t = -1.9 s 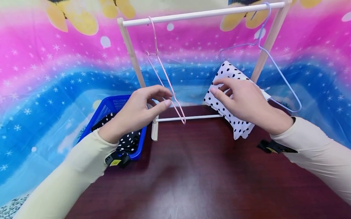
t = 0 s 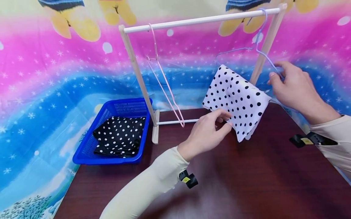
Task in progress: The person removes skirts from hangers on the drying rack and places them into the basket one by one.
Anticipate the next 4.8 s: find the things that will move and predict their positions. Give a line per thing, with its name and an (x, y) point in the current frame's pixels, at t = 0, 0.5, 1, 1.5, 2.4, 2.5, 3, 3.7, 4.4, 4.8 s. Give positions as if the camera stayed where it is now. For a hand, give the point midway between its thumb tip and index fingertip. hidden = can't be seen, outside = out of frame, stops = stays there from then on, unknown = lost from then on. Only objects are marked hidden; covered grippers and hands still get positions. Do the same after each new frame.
white skirt with black polka dots: (236, 100) (232, 100) (226, 100) (224, 100) (218, 103) (215, 103) (211, 104) (207, 104) (202, 103) (200, 103)
light blue wire hanger: (263, 55) (260, 56) (255, 57) (252, 58) (244, 58) (242, 58) (235, 60) (230, 60) (223, 61) (221, 61)
left hand: (234, 121) (227, 120) (224, 121) (222, 122) (215, 119) (213, 118) (209, 115) (208, 118) (206, 121) (204, 122)
right hand: (274, 65) (269, 69) (265, 71) (261, 72) (254, 74) (252, 74) (246, 74) (238, 76) (231, 77) (228, 77)

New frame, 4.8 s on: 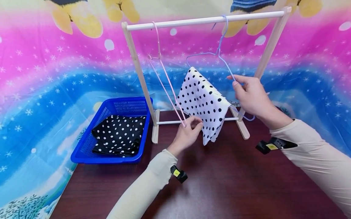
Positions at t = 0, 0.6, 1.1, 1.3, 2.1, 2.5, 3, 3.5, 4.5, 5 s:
white skirt with black polka dots: (203, 103) (203, 103) (202, 103) (202, 103) (202, 104) (199, 105) (198, 104) (198, 105) (195, 105) (193, 106)
left hand: (205, 123) (200, 123) (197, 125) (198, 126) (198, 126) (194, 124) (191, 120) (192, 121) (189, 122) (187, 123)
right hand: (231, 78) (230, 78) (229, 79) (229, 79) (229, 78) (229, 78) (229, 78) (230, 78) (235, 87) (234, 88)

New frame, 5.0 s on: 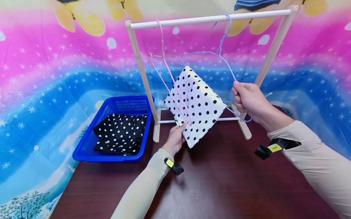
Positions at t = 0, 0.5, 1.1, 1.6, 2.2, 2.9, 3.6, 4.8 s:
white skirt with black polka dots: (195, 105) (192, 105) (189, 106) (187, 107) (185, 108) (185, 108) (186, 108) (189, 109)
light blue wire hanger: (225, 61) (226, 61) (225, 61) (225, 61) (226, 61) (227, 61) (228, 60) (234, 59)
left hand: (189, 123) (187, 123) (182, 124) (179, 125) (176, 126) (173, 126) stops
right hand: (236, 88) (236, 89) (236, 88) (237, 87) (238, 88) (239, 88) (241, 86) (247, 85)

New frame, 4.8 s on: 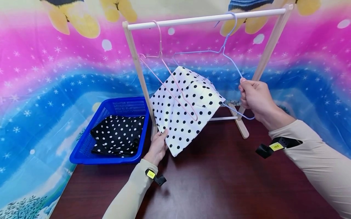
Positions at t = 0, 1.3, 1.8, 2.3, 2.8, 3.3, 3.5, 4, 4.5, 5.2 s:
white skirt with black polka dots: (186, 109) (188, 109) (191, 109) (191, 109) (192, 109) (192, 108) stops
light blue wire hanger: (229, 59) (236, 58) (238, 58) (240, 58) stops
right hand: (243, 84) (249, 84) (252, 84) (254, 83) (253, 83) (254, 83) (255, 82) stops

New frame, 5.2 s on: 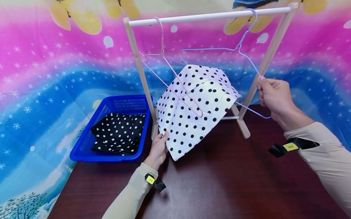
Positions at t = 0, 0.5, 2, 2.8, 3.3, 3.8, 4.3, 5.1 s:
white skirt with black polka dots: (196, 109) (200, 105) (200, 134) (200, 135) (200, 135) (201, 137) (199, 138) (192, 135)
left hand: (171, 131) (171, 132) (171, 134) (172, 135) (173, 134) (174, 134) (175, 129) (170, 115)

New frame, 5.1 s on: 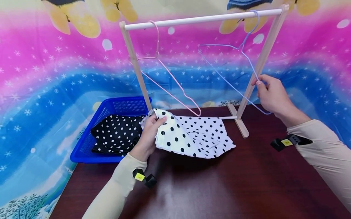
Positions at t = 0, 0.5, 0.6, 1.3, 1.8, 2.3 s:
white skirt with black polka dots: (190, 135) (178, 129) (176, 128) (160, 115) (152, 111) (141, 107)
left hand: (168, 116) (163, 107) (162, 105) (150, 92) (140, 84) (126, 78)

